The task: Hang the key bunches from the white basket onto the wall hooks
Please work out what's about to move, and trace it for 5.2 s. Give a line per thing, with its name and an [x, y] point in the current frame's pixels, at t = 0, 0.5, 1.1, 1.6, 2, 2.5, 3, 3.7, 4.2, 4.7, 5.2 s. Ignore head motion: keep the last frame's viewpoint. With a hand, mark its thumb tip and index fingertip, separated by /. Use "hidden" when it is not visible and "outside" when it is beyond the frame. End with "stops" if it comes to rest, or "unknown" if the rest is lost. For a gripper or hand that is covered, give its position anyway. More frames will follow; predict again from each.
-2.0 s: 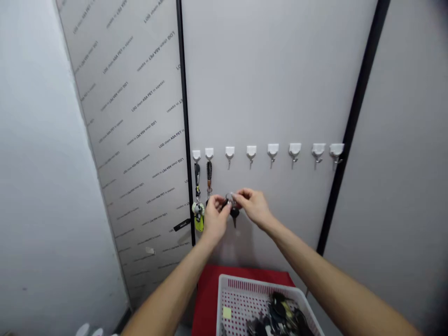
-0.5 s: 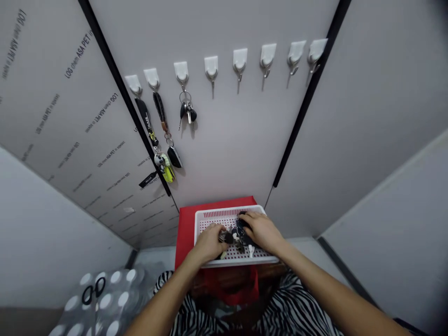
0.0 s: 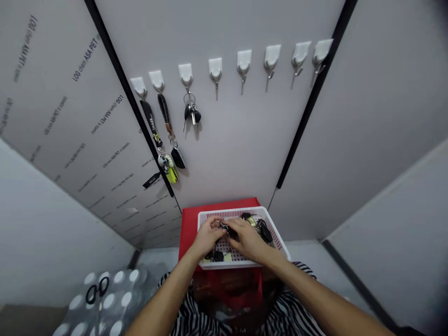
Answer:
bunch of slim black-headed keys: [228, 230] [231, 225] [225, 223] [228, 210] [223, 211] [214, 204] [212, 105] [217, 105] stops
bunch of brass and black keys: hidden hidden hidden hidden hidden hidden hidden hidden [232, 226] [232, 226] [232, 211]
white perforated plastic basket: [242, 238] [242, 238] [242, 238] [225, 222] stops
left hand: [226, 232]/[225, 221] [219, 220]/[221, 217] [215, 216]/[213, 217] [205, 204]/[206, 200] [218, 210]/[220, 204] [212, 198]/[213, 196] [202, 109]/[201, 93] [211, 175]/[214, 161] [227, 230]/[228, 219] [226, 230]/[229, 222] [232, 210]/[235, 203]
right hand: [230, 240]/[221, 223] [231, 229]/[227, 222] [233, 225]/[229, 222] [231, 206]/[228, 202] [224, 206]/[220, 204] [218, 196]/[217, 198] [215, 85]/[216, 91] [234, 155]/[230, 153] [239, 225]/[233, 220] [235, 220]/[234, 221] [231, 198]/[234, 200]

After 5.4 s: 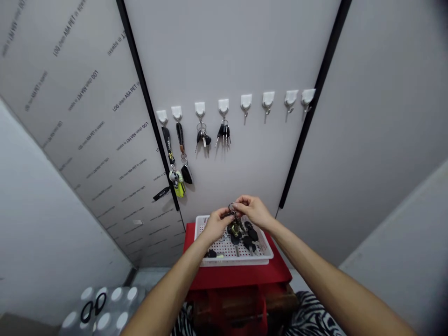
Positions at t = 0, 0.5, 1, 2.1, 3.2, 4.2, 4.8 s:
bunch of brass and black keys: [235, 225] [239, 178] [247, 135] [244, 141] stops
black keys with metal clip: hidden [235, 235] [235, 235] [232, 235] [259, 173] [263, 138] [263, 138]
left hand: [234, 218]/[238, 212] [238, 172]/[235, 167] [246, 136]/[243, 126] [222, 240]/[225, 235] [251, 181]/[252, 171] [239, 222]/[243, 214] [238, 241]/[245, 237]
right hand: [233, 205]/[236, 207] [242, 157]/[244, 159] [250, 113]/[251, 115] [235, 235]/[236, 235] [257, 164]/[253, 169] [264, 207]/[258, 201] [250, 240]/[247, 238]

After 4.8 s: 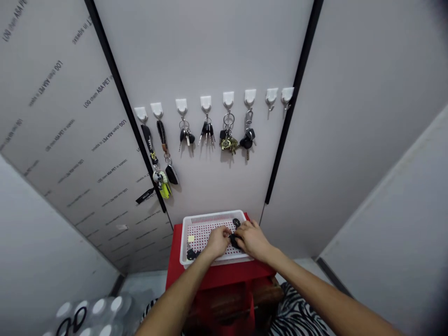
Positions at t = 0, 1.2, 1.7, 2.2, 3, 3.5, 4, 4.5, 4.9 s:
small bunch of black-headed keys: [234, 240] [261, 167] [270, 159] [277, 117] [269, 126] stops
keys with black fob: [237, 223] [237, 223] [237, 223] [237, 223] [240, 230] [234, 228] [249, 181] [290, 117] [283, 124]
left hand: [226, 239]/[232, 234] [259, 156]/[263, 152] [267, 146]/[269, 144] [283, 130]/[284, 116] [225, 227]/[227, 221] [228, 229]/[229, 218] [253, 185]/[254, 180] unknown
right hand: [237, 238]/[233, 236] [263, 162]/[260, 164] [272, 143]/[268, 149] [282, 99]/[277, 105] [238, 223]/[236, 222] [233, 218]/[232, 222] [255, 173]/[254, 177] [298, 102]/[296, 103] [298, 123]/[294, 126]

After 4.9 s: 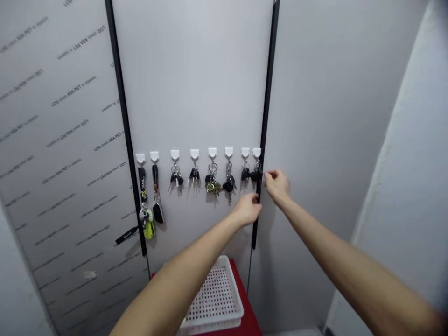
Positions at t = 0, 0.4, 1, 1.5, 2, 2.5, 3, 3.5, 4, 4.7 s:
black lanyard keychain with neon green charm: [146, 212] [146, 212] [146, 212] [146, 212] [146, 212] [149, 214] [116, 188] [168, 280] hidden hidden
leather strap keychain with black fob: [157, 195] [157, 195] [157, 195] [157, 195] [157, 195] [153, 193] [128, 164] [179, 256] [188, 294] [188, 294]
bunch of slim black-headed keys: [194, 176] [194, 176] [194, 176] [194, 176] [194, 176] [188, 171] [167, 181] [190, 300] stops
white perforated plastic basket: [206, 295] [206, 295] [196, 298] [201, 287] stops
left hand: [258, 207]/[258, 197] [179, 258]/[179, 245] [154, 287]/[158, 266] [170, 200]/[163, 168] [171, 191]/[166, 165] [146, 186]/[145, 182] [134, 148]/[132, 152] [181, 225]/[180, 229] [178, 184]/[170, 175] [158, 308]/[156, 292]
right hand: [265, 175]/[263, 177] [227, 271]/[222, 269] [209, 286]/[205, 271] [191, 201]/[202, 171] [192, 183]/[197, 162] [190, 171]/[196, 161] [176, 183]/[174, 182] [206, 234]/[202, 234] [209, 174]/[210, 175] outside

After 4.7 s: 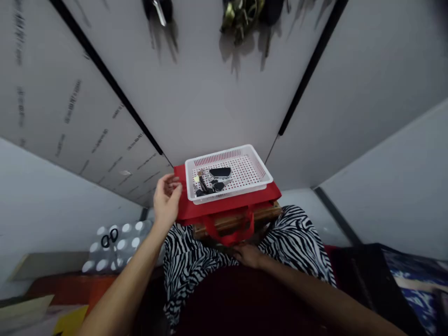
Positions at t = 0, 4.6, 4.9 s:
bunch of brass and black keys: [242, 16] [242, 16] [223, 6]
left hand: [184, 187]/[178, 177] [137, 31]/[125, 23] outside/[151, 1]
right hand: [235, 255]/[231, 253] [240, 77]/[233, 89] outside

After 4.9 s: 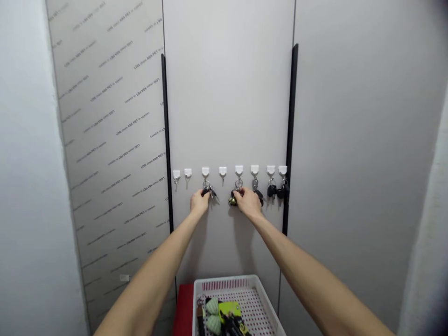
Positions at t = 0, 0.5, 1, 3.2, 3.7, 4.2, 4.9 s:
ring of black-headed and silver keys: [209, 191] [210, 170] hidden hidden hidden hidden hidden
bunch of brass and black keys: [236, 197] [233, 186] [243, 310] hidden hidden hidden hidden
keys with black fob: [282, 191] [282, 191] [282, 191] hidden [237, 315] hidden hidden
left hand: [209, 193]/[209, 195] [210, 171]/[212, 174] [228, 262]/[229, 255] outside/[224, 320] outside/[217, 325] [206, 187]/[214, 216] [205, 202]/[208, 225]
right hand: [237, 192]/[238, 193] [231, 172]/[231, 179] [250, 223]/[247, 221] unknown

